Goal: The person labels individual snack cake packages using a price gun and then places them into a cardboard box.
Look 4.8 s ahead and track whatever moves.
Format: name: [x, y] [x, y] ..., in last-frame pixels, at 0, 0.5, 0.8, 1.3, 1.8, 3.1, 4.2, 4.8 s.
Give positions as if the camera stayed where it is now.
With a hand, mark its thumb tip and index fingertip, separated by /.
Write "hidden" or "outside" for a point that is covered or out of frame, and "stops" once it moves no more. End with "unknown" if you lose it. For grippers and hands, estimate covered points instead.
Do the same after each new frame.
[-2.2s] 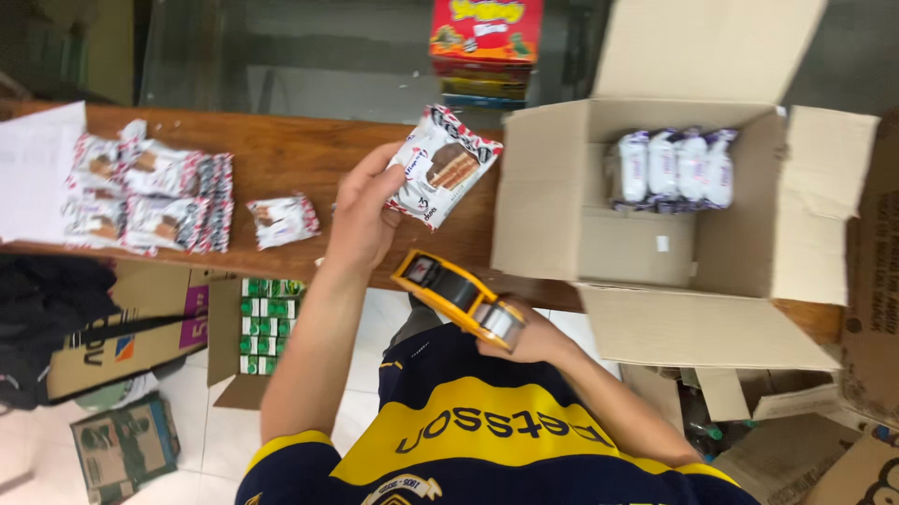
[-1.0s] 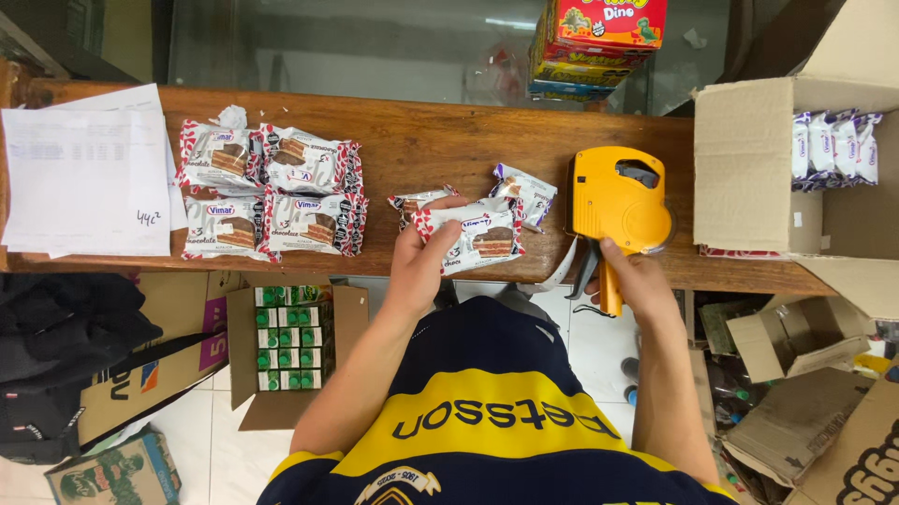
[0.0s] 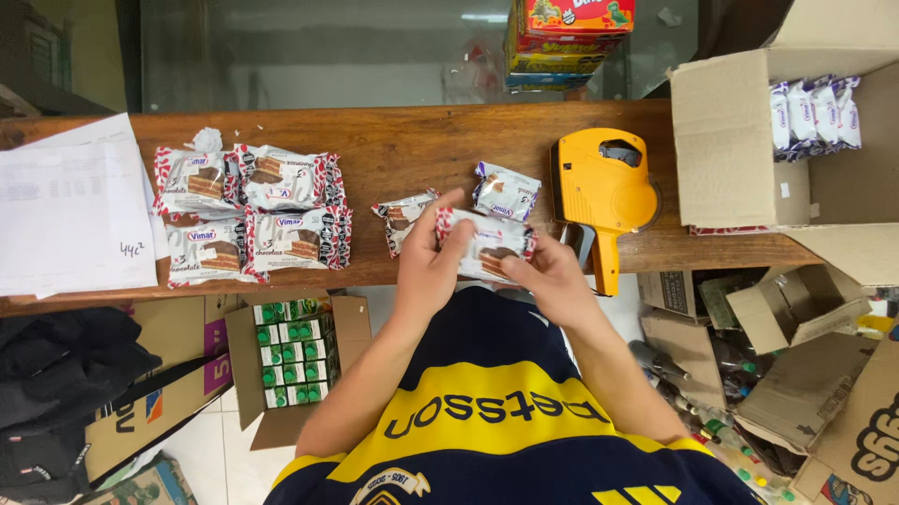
red-and-white snack cake package: [486, 247] [499, 238] [494, 245] [497, 258] [499, 264] [487, 284] [532, 239] [522, 241]
left hand: [468, 222]/[463, 196] [488, 265]/[484, 243] [487, 274]/[476, 253] [474, 275]/[470, 269] [472, 276]/[475, 272] [467, 278]/[475, 270] [513, 245]/[515, 248] [513, 255]/[476, 240]
right hand: [497, 264]/[495, 239] [502, 249]/[509, 234] [501, 257]/[510, 243] [506, 271]/[513, 255] [507, 275]/[512, 258] [499, 261]/[489, 238] [548, 239]/[564, 238] [590, 242]/[598, 225]

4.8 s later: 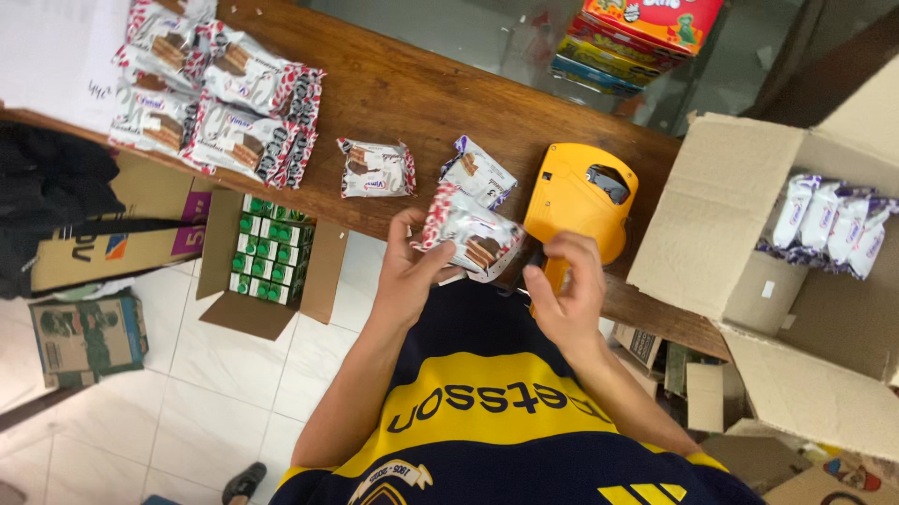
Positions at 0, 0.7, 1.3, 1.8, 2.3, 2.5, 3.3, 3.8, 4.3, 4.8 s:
yellow price gun: [580, 205] [586, 215] [518, 324] [428, 305] [424, 286] [414, 280] [484, 281] [530, 277] [544, 276] [550, 285]
red-and-white snack cake package: [472, 234] [419, 219] [380, 207] [382, 195] [385, 193] [375, 195] [351, 156] [381, 162] [340, 163] [340, 163]
purple-and-white snack cake package: [479, 174] [479, 174] [479, 174] [479, 174] [479, 174] [479, 174] [479, 174] [479, 174] [479, 174] [417, 122]
left hand: [454, 245]/[430, 215] [413, 249]/[411, 209] [371, 233]/[382, 197] [377, 221]/[385, 183] [378, 209]/[387, 181] [361, 202]/[378, 173] [339, 140]/[317, 92] [403, 217]/[416, 131] [393, 227]/[443, 143] [384, 136]/[425, 106]
right hand: [531, 263]/[546, 250] [531, 287]/[619, 275] [433, 320]/[451, 323] [397, 318]/[420, 301] [378, 314]/[394, 307] [377, 315]/[392, 313] [446, 325]/[462, 314] [499, 321]/[516, 305] [529, 328]/[541, 312] [540, 333]/[547, 322]

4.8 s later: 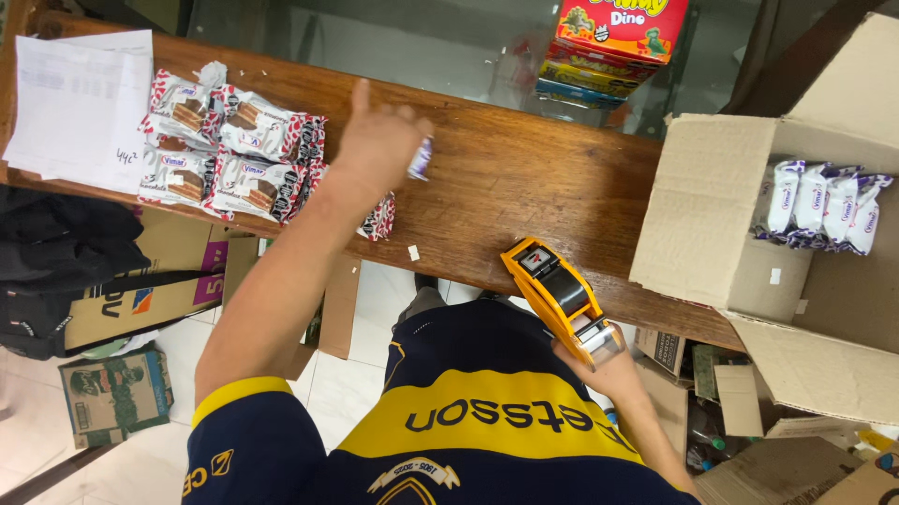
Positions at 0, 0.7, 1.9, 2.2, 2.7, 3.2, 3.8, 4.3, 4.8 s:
yellow price gun: [559, 297] [524, 315] [586, 342] [569, 338] [542, 290] [542, 226] [549, 204] [534, 195] [534, 195]
purple-and-white snack cake package: [414, 156] [366, 150] stops
purple-and-white snack cake package: [782, 198] [782, 198] [797, 163] [553, 172] [443, 196] [444, 213] [435, 217] [430, 225] [425, 229]
left hand: [385, 172]/[421, 141] [535, 186]/[537, 169] [761, 181]/[789, 108] [555, 204]/[532, 149] [429, 206]/[422, 178] [433, 229]/[426, 203] [439, 254]/[416, 207] [438, 266]/[415, 219] [426, 266]/[417, 231]
right hand: [555, 345]/[560, 333] [514, 358]/[527, 352] [618, 381]/[614, 355] [575, 382]/[579, 359] [485, 314]/[502, 302] [518, 273]/[541, 256] [533, 246]/[612, 227] [436, 246]/[436, 239] [430, 245]/[431, 249]

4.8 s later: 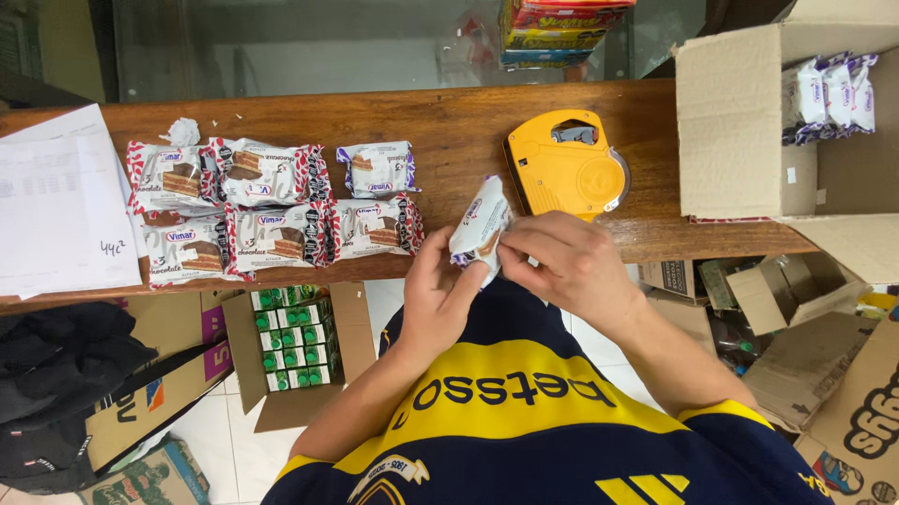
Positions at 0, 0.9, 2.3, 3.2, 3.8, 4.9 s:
purple-and-white snack cake package: [480, 227] [477, 239] [522, 245] [342, 276] [215, 282] [340, 248]
left hand: [487, 264]/[462, 232] [485, 262]/[458, 242] [527, 268]/[498, 250] [329, 299]/[317, 275] [194, 308]/[201, 287] [312, 259]/[279, 215]
right hand: [498, 240]/[501, 244] [492, 255]/[498, 256] [551, 229]/[552, 236] [311, 131]/[310, 136] [214, 141]/[207, 143] [379, 249]/[375, 246]

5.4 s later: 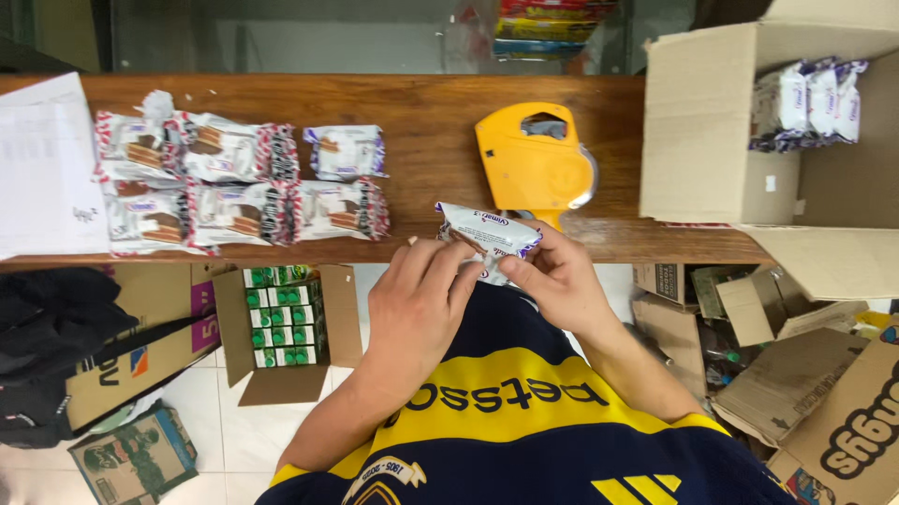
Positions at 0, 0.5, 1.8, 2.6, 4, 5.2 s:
yellow price gun: [534, 161] [534, 161] [534, 161] [534, 161] [542, 161] [522, 275]
purple-and-white snack cake package: [487, 240] [551, 248] [562, 254] [558, 254] [424, 221] [429, 185]
left hand: [480, 261]/[470, 248] [551, 272]/[536, 283] [556, 268]/[555, 267] [551, 279]/[551, 277] [400, 224]/[406, 207] [408, 188]/[412, 170]
right hand: [501, 259]/[497, 228] [563, 262]/[556, 232] [563, 287]/[585, 256] [569, 286]/[577, 247] [527, 224]/[572, 211] [472, 314]/[469, 276]

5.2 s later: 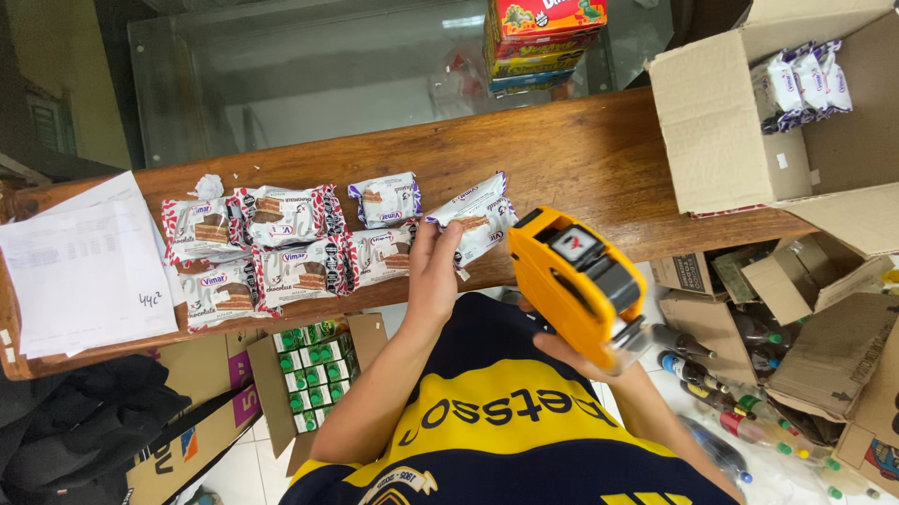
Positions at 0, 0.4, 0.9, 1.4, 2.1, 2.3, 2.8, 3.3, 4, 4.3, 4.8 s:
yellow price gun: [577, 288] [552, 287] [523, 295] [573, 244] [595, 192] stops
purple-and-white snack cake package: [472, 220] [473, 220] [439, 225] [445, 245] [513, 256] [510, 260] [445, 245] [374, 197] stops
left hand: [455, 226]/[452, 210] [463, 234]/[461, 210] [411, 237]/[413, 211] [442, 238]/[410, 222] [506, 259]/[492, 242] [503, 262]/[485, 246] [429, 248]/[391, 208] [414, 313]/[409, 295] [410, 323]/[409, 306] [441, 336]/[439, 329] [623, 310]/[619, 301]
right hand: [534, 334]/[525, 297] [521, 330]/[528, 301] [519, 348]/[531, 329] [564, 292]/[569, 270] [603, 243]/[632, 245] [619, 254]/[639, 236] [461, 277]/[449, 224] [400, 204]/[392, 152] [396, 206]/[401, 162] [471, 231]/[479, 239] [663, 261]/[665, 291]

